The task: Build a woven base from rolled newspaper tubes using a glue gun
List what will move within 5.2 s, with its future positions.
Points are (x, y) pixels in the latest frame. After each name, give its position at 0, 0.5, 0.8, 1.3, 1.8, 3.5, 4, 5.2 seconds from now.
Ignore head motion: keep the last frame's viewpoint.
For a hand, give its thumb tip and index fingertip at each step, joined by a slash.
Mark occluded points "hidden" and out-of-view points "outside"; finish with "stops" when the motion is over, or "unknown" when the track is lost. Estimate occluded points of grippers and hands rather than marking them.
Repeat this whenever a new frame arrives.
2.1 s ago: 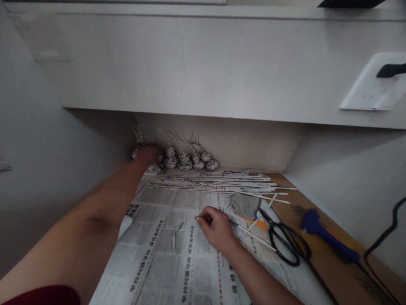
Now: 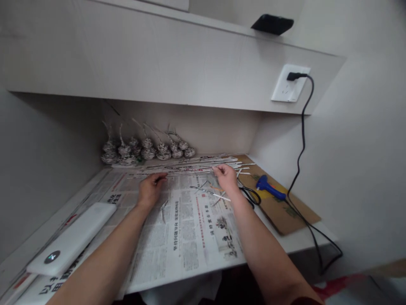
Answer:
long rolled newspaper tube: (190, 172) (189, 171) (187, 171) (185, 173) (185, 170) (178, 171) (179, 171) (192, 187)
short rolled newspaper tube: (214, 194) (214, 194) (214, 194) (197, 200) (177, 207) (171, 213) stops
left hand: (165, 178)/(166, 175) (162, 176)/(167, 173) (160, 174)/(165, 172) (163, 175)/(164, 170) (158, 174)/(160, 168) (154, 169)/(155, 168) (157, 171)/(157, 167) (185, 188)/(186, 185)
right hand: (214, 167)/(214, 172) (225, 162)/(224, 173) (204, 182)/(207, 181) (200, 188)/(198, 187) (164, 208)/(171, 205) (199, 187)/(199, 173) (227, 182)/(222, 178) (192, 189)/(190, 189)

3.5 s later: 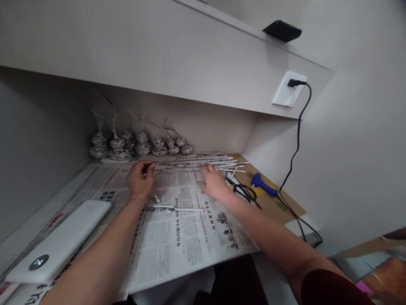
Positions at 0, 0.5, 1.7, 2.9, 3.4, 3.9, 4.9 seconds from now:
long rolled newspaper tube: (178, 168) (179, 167) (194, 184) (175, 176) (173, 220) (171, 231) (168, 228)
left hand: (153, 165)/(153, 164) (156, 167)/(155, 163) (187, 185)/(187, 182) (143, 159)/(147, 159) (172, 170)/(174, 172) (192, 187)/(190, 190) (194, 187)/(196, 193)
right hand: (199, 184)/(199, 170) (225, 179)/(220, 175) (196, 186)/(193, 186) (191, 186)/(190, 189) (189, 193)/(184, 203) (192, 184)/(189, 182) (193, 183)/(192, 186)

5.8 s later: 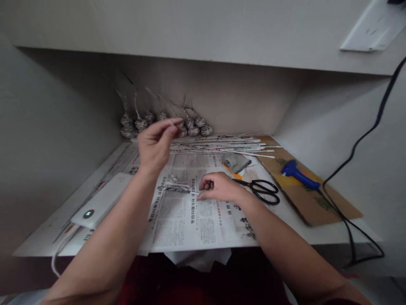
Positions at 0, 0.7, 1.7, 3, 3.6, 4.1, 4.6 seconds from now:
blue glue gun: (298, 175) (298, 175) (298, 175) (298, 175) (298, 175) (296, 171) (300, 166)
long rolled newspaper tube: (173, 127) (169, 142) (173, 142) (168, 143) (165, 141) (167, 142) (171, 143)
short rolled newspaper tube: (190, 191) (211, 158) (206, 163) (203, 165) (204, 184) stops
left hand: (174, 128)/(177, 122) (194, 155)/(201, 148) (194, 156)/(202, 148) (181, 144)/(184, 138) (186, 150)/(191, 144) (190, 154)/(197, 148) (195, 158)/(202, 151)
right hand: (199, 196)/(203, 189) (213, 163)/(213, 161) (207, 172)/(206, 170) (211, 178)/(210, 176) (271, 170)/(276, 177) (302, 179)/(301, 167) (290, 177)/(283, 173)

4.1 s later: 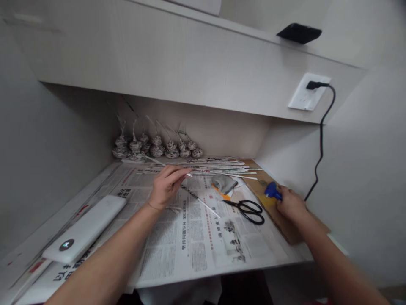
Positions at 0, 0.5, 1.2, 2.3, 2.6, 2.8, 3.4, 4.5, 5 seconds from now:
blue glue gun: (273, 191) (270, 189) (228, 202) (227, 200) (228, 199) (231, 197) (271, 195) stops
long rolled newspaper tube: (165, 166) (169, 167) (177, 174) (175, 171) (176, 171) (175, 170) (166, 167) (157, 164) (158, 164)
left hand: (185, 177)/(191, 171) (189, 180)/(195, 175) (194, 184)/(200, 178) (195, 185)/(201, 180) (194, 185)/(201, 181) (193, 186)/(200, 182) (188, 179)/(193, 174) (181, 173)/(185, 168) (182, 174)/(186, 168)
right hand: (281, 199)/(279, 188) (268, 197)/(263, 194) (233, 217)/(227, 211) (231, 212)/(224, 208) (231, 211)/(229, 217) (236, 201)/(236, 216) (264, 199)/(266, 196) (209, 175)/(207, 175) (210, 177)/(206, 177)

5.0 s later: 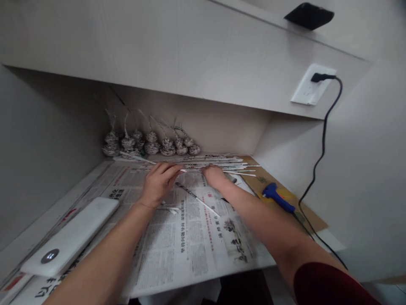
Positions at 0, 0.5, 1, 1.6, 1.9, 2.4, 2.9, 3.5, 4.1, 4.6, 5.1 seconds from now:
long rolled newspaper tube: (152, 163) (158, 164) (172, 168) (174, 170) (172, 169) (172, 169) (169, 168) (167, 168) (160, 161) (183, 170) (183, 181)
rolled newspaper tube: (219, 171) (219, 160) (222, 183) (220, 190) (220, 192) (218, 190) (215, 188) (215, 187) (219, 182) (213, 183) (205, 187)
left hand: (179, 173)/(183, 167) (184, 176)/(190, 169) (189, 182)/(197, 175) (189, 183)/(197, 176) (190, 182)/(199, 176) (190, 184)/(199, 177) (190, 183)/(198, 176) (190, 182)/(197, 175) (182, 172)/(186, 163) (197, 181)/(198, 179) (197, 180)/(194, 179)
right hand: (208, 175)/(204, 175) (218, 161)/(217, 161) (214, 184)/(212, 181) (212, 191)/(209, 185) (211, 191)/(207, 186) (208, 190)/(206, 185) (206, 188)/(206, 183) (210, 187)/(209, 184) (217, 182)/(215, 179) (211, 185)/(210, 181) (203, 186)/(200, 189)

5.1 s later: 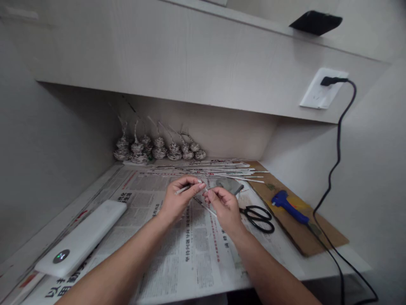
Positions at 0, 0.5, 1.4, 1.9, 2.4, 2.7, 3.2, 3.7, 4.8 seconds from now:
long rolled newspaper tube: (189, 186) (190, 188) (189, 190) (182, 176) (174, 173) stops
rolled newspaper tube: (211, 193) (211, 195) (212, 194) (216, 186) (215, 189) (215, 189) (214, 191) (214, 194) (214, 198)
left hand: (203, 185)/(200, 185) (205, 188)/(201, 187) (206, 191)/(201, 189) (195, 180)/(195, 175) (196, 184)/(200, 179) (196, 184)/(200, 180) (198, 188)/(203, 183) (199, 188)/(203, 185) (199, 193)/(205, 191)
right hand: (209, 192)/(206, 195) (206, 194)/(205, 194) (204, 196)/(204, 195) (217, 187)/(214, 185) (218, 192)/(213, 189) (218, 192)/(212, 188) (216, 194)/(211, 191) (213, 194)/(210, 193) (210, 194)/(210, 202)

